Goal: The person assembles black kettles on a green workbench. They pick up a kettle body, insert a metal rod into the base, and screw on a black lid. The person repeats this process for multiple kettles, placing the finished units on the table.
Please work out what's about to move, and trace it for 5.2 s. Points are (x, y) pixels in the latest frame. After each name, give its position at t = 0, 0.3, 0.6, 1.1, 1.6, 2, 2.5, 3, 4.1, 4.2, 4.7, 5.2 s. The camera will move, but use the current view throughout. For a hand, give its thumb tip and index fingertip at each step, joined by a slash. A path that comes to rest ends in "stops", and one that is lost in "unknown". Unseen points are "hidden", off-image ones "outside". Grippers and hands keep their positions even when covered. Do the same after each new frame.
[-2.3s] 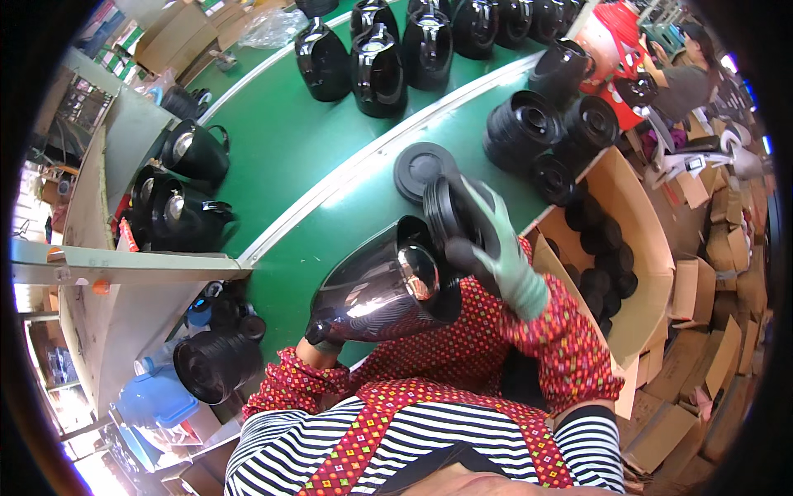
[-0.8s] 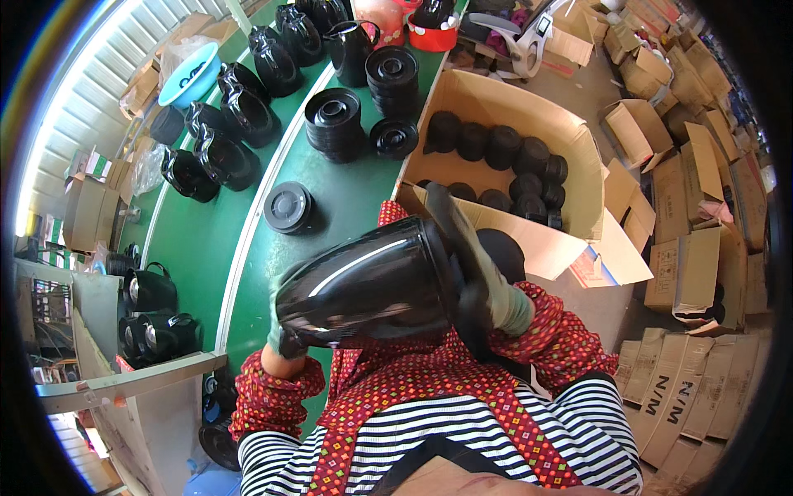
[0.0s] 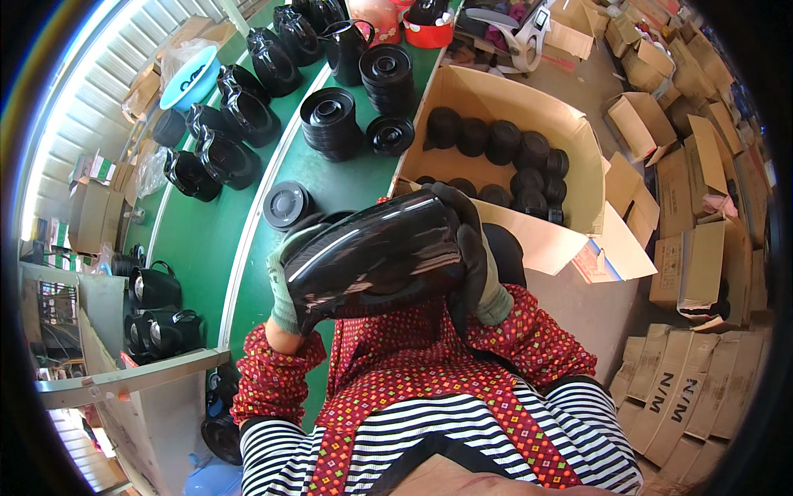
black kettle body: (372, 258) (403, 266) (466, 301) (432, 314) (432, 290) (404, 239) (432, 286) (421, 279) (432, 266) (433, 241) (310, 224) (207, 219)
round black base lid: (461, 242) (484, 259) (485, 237) (424, 274) (432, 282) (403, 250) (435, 296) (423, 291) (455, 211) (464, 186) hidden hidden
metal T-handle wrench: (319, 268) (319, 268) (319, 268) (324, 262) (412, 212) (423, 237) (418, 236) (421, 252) (328, 264) stops
left hand: (329, 259)/(330, 226) (364, 271)/(357, 233) (406, 361)/(416, 312) (313, 288)/(311, 255) (391, 265)/(409, 199) (499, 249)/(490, 232) (356, 232)/(369, 255) (388, 275)/(406, 232) (327, 286)/(305, 255) (353, 302)/(323, 254) (297, 304)/(296, 292) (218, 240)/(216, 242)
right hand: (463, 225)/(438, 184) (461, 233)/(441, 219) (469, 246)/(444, 239) (413, 247)/(410, 237) (399, 213)/(389, 210) (403, 235)/(388, 239) (427, 272)/(427, 234) (425, 271)/(423, 226) (465, 206)/(460, 202) (477, 172)/(463, 172) (326, 238)/(315, 208) (338, 237)/(336, 231)

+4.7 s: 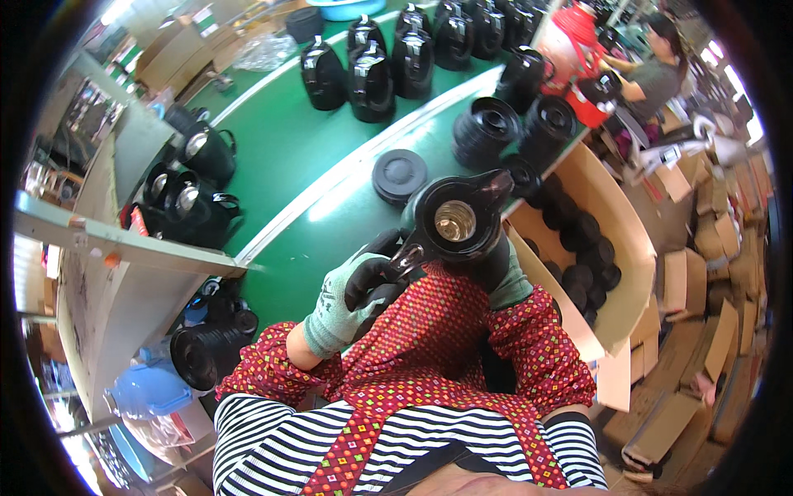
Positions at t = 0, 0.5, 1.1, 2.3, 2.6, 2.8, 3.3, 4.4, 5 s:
black kettle body: (456, 223) (317, 133) (332, 105) stops
black kettle body: (208, 151) (208, 151) (208, 151) (411, 251) (394, 295) (359, 285) (348, 282) (424, 305) (441, 311)
round black base lid: (399, 174) (399, 174) (399, 174) (399, 174) (399, 174) (398, 175) (418, 186) (527, 331) (535, 337)
left hand: (392, 286)/(394, 272) (311, 160)/(305, 159) (280, 145)/(241, 140) (319, 246)/(310, 217) (379, 296)/(397, 263) (363, 282)/(372, 252) (338, 265)/(356, 248) (418, 298)/(418, 260) (446, 303)/(453, 262)
right hand: (443, 238)/(446, 203) (442, 239)/(440, 231) (447, 236)/(440, 233) (452, 250)/(434, 232) (439, 278)/(409, 252) (380, 208)/(381, 170) (396, 206)/(411, 152) (567, 336)/(540, 268) (562, 301)/(520, 276)

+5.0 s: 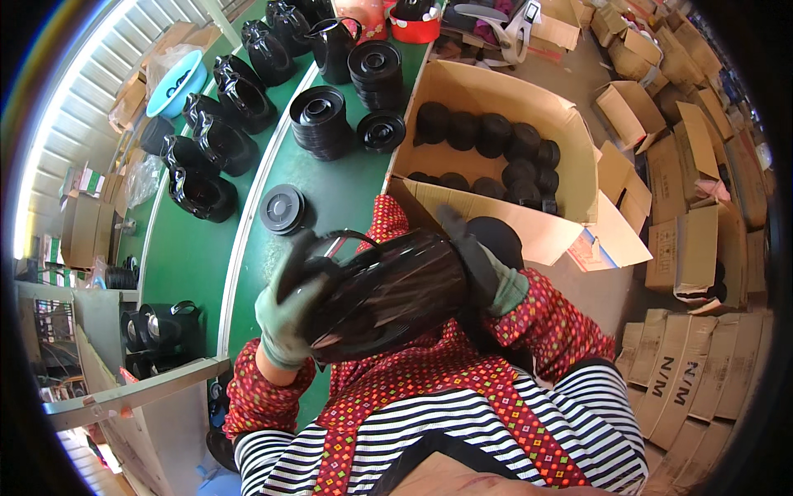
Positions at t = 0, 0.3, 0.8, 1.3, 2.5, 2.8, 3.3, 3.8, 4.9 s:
black kettle body: (387, 293) (377, 268) (368, 282) (370, 262) (413, 279) (449, 305) (424, 285) hidden hidden
round black base lid: (471, 263) (462, 250) (440, 255) (420, 242) (460, 240) (456, 246) (416, 250) hidden hidden
metal T-handle wrench: (330, 252) (330, 252) (330, 252) (330, 252) (330, 252) (323, 264) (346, 237) hidden hidden
left hand: (341, 294)/(318, 259) (340, 281)/(321, 246) (366, 289)/(369, 253) (334, 256)/(327, 213) (423, 345)/(401, 301) (329, 309)/(300, 262) (325, 274)/(322, 238) (458, 274)/(475, 226) (438, 251)/(438, 186)
right hand: (450, 219)/(404, 223) (458, 221)/(419, 202) (437, 304)/(420, 218) (411, 284)/(410, 207) (460, 226)/(444, 201) (430, 253)/(437, 228) (418, 236)/(392, 212) (406, 235)/(389, 213) (435, 256)/(434, 219)

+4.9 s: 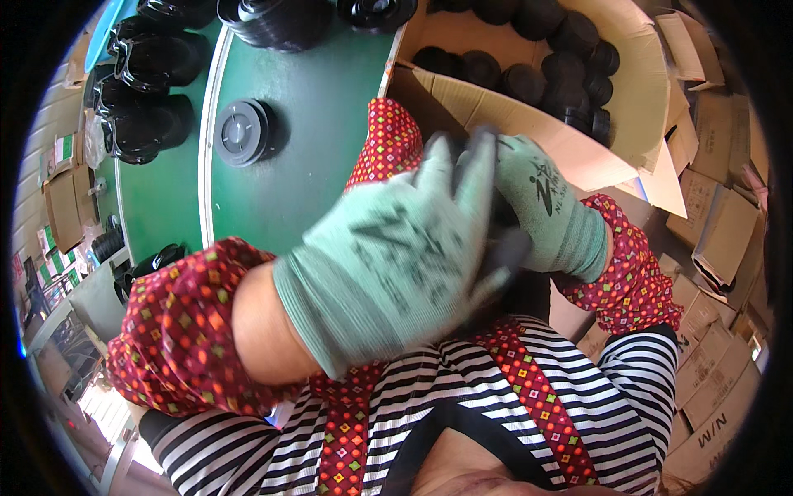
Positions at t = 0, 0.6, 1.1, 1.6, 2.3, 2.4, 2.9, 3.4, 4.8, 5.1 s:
black kettle body: hidden (445, 295) (452, 301) (369, 213) (118, 162) (124, 154) (125, 144) stops
black kettle body: (155, 267) (155, 267) (155, 267) (155, 267) (155, 267) (155, 267) (156, 274) (171, 248) (271, 269) (292, 249)
round black base lid: hidden (435, 245) (459, 241) (409, 92) hidden hidden hidden hidden hidden hidden
round black base lid: (242, 133) (242, 133) (242, 133) (242, 133) (242, 133) (242, 133) (242, 133) (242, 133) (317, 114) (301, 184)
round black base lid: hidden hidden hidden hidden hidden hidden hidden hidden (326, 124) (330, 106)
metal T-handle wrench: hidden (456, 189) (320, 169) (292, 231) (292, 231) (292, 231) (292, 231) (292, 231) (292, 231) hidden
left hand: (465, 251)/(475, 133) (444, 160)/(462, 135) (302, 189)/(297, 175) (351, 316)/(296, 259) (128, 159)/(135, 156) (127, 151)/(135, 151) (168, 264)/(146, 286) (208, 276)/(186, 276) (280, 286)/(270, 245) (308, 287)/(308, 242)
right hand: (458, 236)/(461, 175) (483, 240)/(478, 161) (468, 290)/(466, 224) (426, 73)/(384, 87) (331, 215)/(308, 186) (330, 214)/(308, 187) (321, 211)/(301, 198) (216, 262)/(216, 171) (326, 144)/(293, 106) (315, 229)/(279, 124)

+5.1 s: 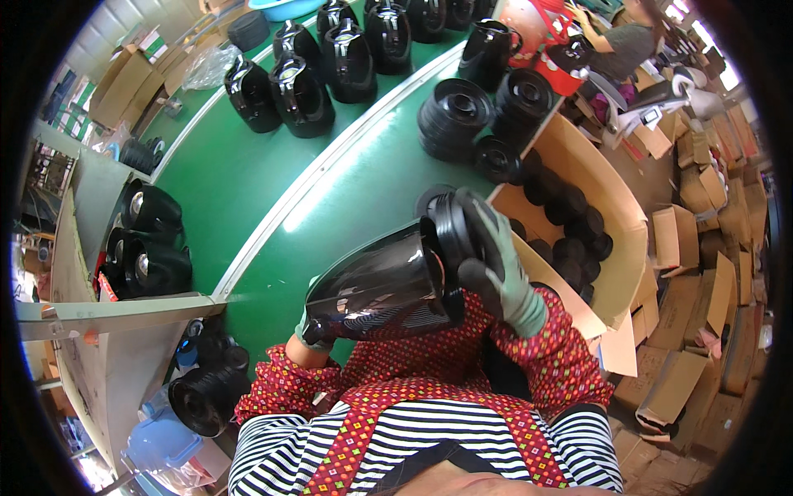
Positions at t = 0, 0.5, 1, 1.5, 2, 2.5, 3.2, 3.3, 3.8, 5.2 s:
black kettle body: (378, 285) (448, 308) (490, 331) (490, 341) (484, 330) (486, 311) (482, 340) (488, 341) (503, 329) (517, 346)
round black base lid: (456, 238) (533, 299) (563, 337) (548, 347) (548, 338) (569, 332) hidden hidden hidden (522, 317)
left hand: (379, 320)/(395, 287) (410, 307)/(408, 274) (432, 314)/(423, 268) (451, 328)/(448, 281) (450, 309)/(458, 269) (437, 295)/(451, 270) (460, 304)/(503, 226) (465, 314)/(516, 234) (462, 363)/(500, 332) (439, 300)/(460, 248)
right hand: (455, 270)/(465, 196) (539, 322)/(523, 259) (569, 347)/(546, 270) (559, 302)/(519, 283) (559, 292)/(511, 282) (569, 348)/(576, 288) (478, 365)/(502, 313) (486, 366)/(510, 315) (501, 366)/(504, 331) (514, 267)/(510, 228)

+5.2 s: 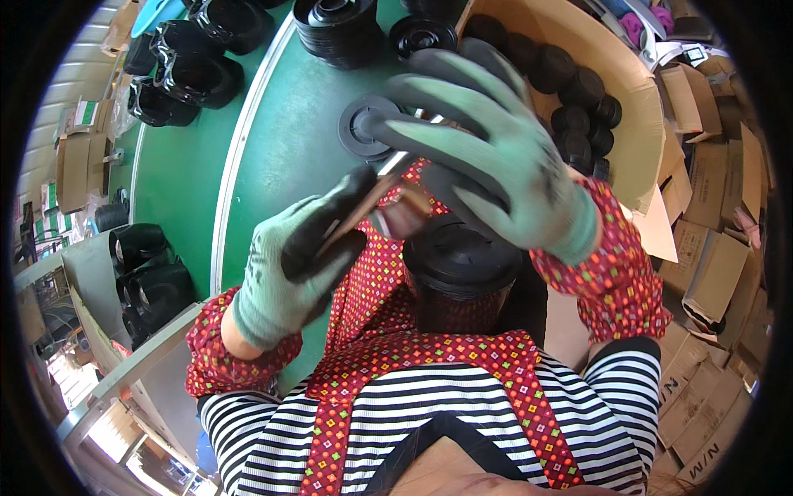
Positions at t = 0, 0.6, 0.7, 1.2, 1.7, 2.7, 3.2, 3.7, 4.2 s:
black kettle body: (458, 298) (442, 245) (445, 249) (492, 300) (475, 269) (457, 310) (289, 211) (173, 131) (169, 134)
round black base lid: (461, 253) (443, 231) (448, 235) (492, 274) (471, 247) (464, 258) (380, 115) hidden hidden
metal T-handle wrench: (392, 188) (472, 207) (475, 213) (463, 224) (482, 212) (320, 211) (317, 220) (315, 230) (315, 230)
left hand: (352, 250)/(355, 178) (548, 307)/(568, 253) (557, 315)/(571, 264) (485, 253)/(487, 171) (454, 219)/(475, 158) (314, 234)/(302, 219) (300, 295)/(286, 241) (184, 124)/(194, 136) (140, 218)/(128, 234)
right hand: (439, 179)/(400, 131) (456, 214)/(433, 194) (457, 217)/(437, 190) (482, 254)/(467, 194) (487, 245)/(488, 176) (480, 290)/(492, 235) (422, 87)/(385, 96) (363, 183)/(358, 157) (354, 207)/(343, 183)

